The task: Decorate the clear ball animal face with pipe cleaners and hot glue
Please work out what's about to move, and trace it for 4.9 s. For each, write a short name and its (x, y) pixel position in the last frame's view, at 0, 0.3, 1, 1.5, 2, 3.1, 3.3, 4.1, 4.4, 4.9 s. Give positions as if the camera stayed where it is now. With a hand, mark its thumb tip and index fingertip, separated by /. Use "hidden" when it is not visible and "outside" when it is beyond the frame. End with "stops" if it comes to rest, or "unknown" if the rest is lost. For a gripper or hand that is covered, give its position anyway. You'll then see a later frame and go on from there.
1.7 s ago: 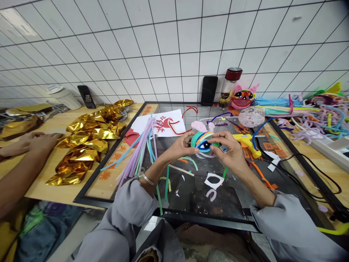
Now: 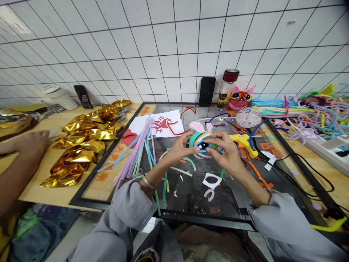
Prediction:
left hand: (202, 149)/(195, 134) (201, 149)/(195, 135) (200, 149)/(196, 135) (198, 150)/(194, 131) (194, 150)/(193, 132) (198, 149)/(197, 131) (198, 149)/(197, 132) (198, 150)/(196, 134) (199, 149)/(196, 134) (200, 147)/(193, 136)
right hand: (206, 148)/(203, 142) (207, 147)/(206, 138) (215, 139)/(213, 132) (216, 141)/(216, 132) (217, 146)/(217, 133) (217, 146)/(217, 135) (217, 143)/(217, 134) (213, 144)/(217, 133) (215, 142)/(217, 134) (215, 141)/(216, 134)

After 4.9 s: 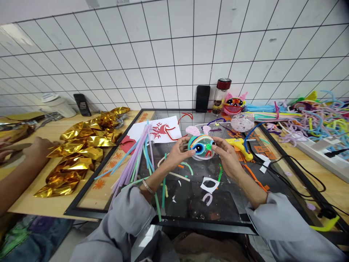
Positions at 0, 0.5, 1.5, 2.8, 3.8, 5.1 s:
left hand: (197, 152)/(191, 141) (198, 152)/(190, 141) (194, 152)/(190, 139) (192, 155)/(189, 152) (189, 154)/(189, 154) (195, 159)/(195, 162)
right hand: (211, 145)/(212, 139) (211, 145)/(212, 139) (215, 146)/(216, 139) (204, 155)/(199, 145) (204, 155)/(201, 144) (206, 160)/(198, 155)

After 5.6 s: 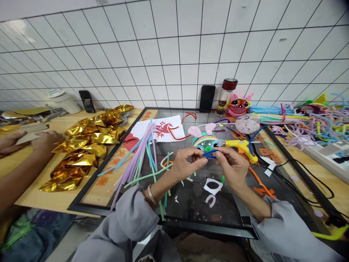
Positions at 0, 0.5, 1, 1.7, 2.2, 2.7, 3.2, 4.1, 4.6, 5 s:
dark blue pipe cleaner loop: (209, 154) (208, 155) (204, 155) (204, 163) (205, 165) (204, 164) (203, 163) (206, 160) (191, 144) (198, 148)
yellow hot glue gun: (242, 146) (242, 146) (242, 146) (242, 146) (242, 146) (242, 146) (242, 146) (248, 142) (261, 132) (258, 131)
left hand: (207, 160)/(204, 160) (203, 154)/(202, 157) (203, 154)/(202, 156) (205, 157)/(202, 162) (207, 159)/(203, 164) (207, 158)/(203, 163) (206, 158)/(203, 161) (207, 157)/(203, 159) (192, 141)/(188, 143) (199, 146)/(198, 141)
right hand: (216, 153)/(212, 151) (212, 156)/(211, 159) (208, 161)/(208, 167) (241, 142)/(244, 143) (254, 151)/(253, 152) (250, 145)/(254, 151) (264, 145)/(261, 147) (243, 146)/(247, 150) (253, 137)/(256, 139) (246, 140)/(250, 138)

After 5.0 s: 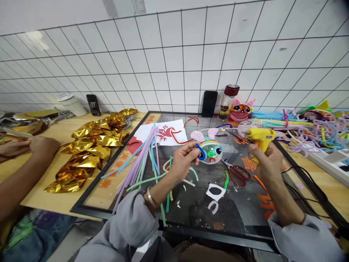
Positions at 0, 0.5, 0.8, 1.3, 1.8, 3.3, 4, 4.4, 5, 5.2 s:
yellow hot glue gun: (260, 137) (247, 145) (246, 148) (246, 147) (246, 152) stops
left hand: (202, 150)/(200, 145) (201, 151)/(201, 145) (200, 150)/(197, 148) (201, 151)/(197, 149) (204, 155)/(201, 154) (202, 163)/(202, 162) stops
right hand: (248, 145)/(253, 143) (234, 152)/(243, 152) (234, 153)/(244, 155) (234, 154)/(246, 159) (235, 158)/(244, 164) (238, 158)/(247, 168) stops

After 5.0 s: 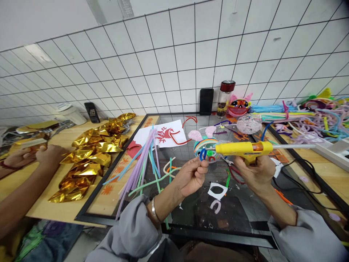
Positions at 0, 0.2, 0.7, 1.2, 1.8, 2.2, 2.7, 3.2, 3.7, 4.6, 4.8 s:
dark blue pipe cleaner loop: (203, 154) (203, 155) (202, 155) (202, 154) (214, 163) (219, 163) (215, 163) (209, 156) (206, 155) (199, 154) (199, 158)
yellow hot glue gun: (245, 149) (243, 151) (243, 150) (246, 150) (262, 143) (263, 143) (263, 143) (261, 144) (260, 144) (256, 147) (254, 148)
left hand: (202, 162)/(203, 160) (203, 162)/(201, 161) (204, 162)/(201, 161) (204, 160)/(201, 160) (212, 161)/(209, 154) (210, 164)/(210, 163) (209, 161)/(205, 160) (206, 159)/(200, 156) (203, 156)/(197, 155) (197, 152)/(194, 148) (199, 153)/(197, 147)
right hand: (239, 156)/(250, 165) (238, 157)/(247, 165) (238, 156)/(249, 166) (239, 156)/(249, 164) (243, 148)/(252, 152) (243, 148)/(252, 152) (244, 148)/(254, 154) (244, 148)/(253, 153) (243, 149)/(253, 154) (241, 152)/(250, 159) (240, 152)/(250, 160)

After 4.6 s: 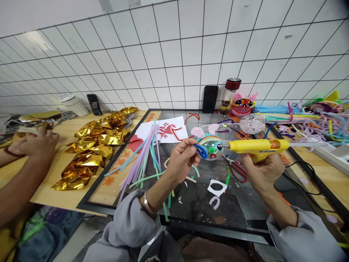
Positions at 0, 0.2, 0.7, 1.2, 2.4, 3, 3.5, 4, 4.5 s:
dark blue pipe cleaner loop: (201, 151) (201, 154) (201, 162) stops
yellow hot glue gun: (258, 147) (256, 148) (248, 153) (245, 153) (244, 155) (245, 154) (246, 153) (248, 153) (246, 156)
left hand: (200, 148)/(196, 145) (202, 149)/(199, 144) (207, 158)/(203, 152) (207, 157)/(202, 152) (204, 156)/(202, 152) stops
right hand: (243, 151)/(252, 158) (242, 151)/(251, 159) (238, 157)/(248, 163) (238, 158)/(245, 158) (240, 158)/(243, 159) stops

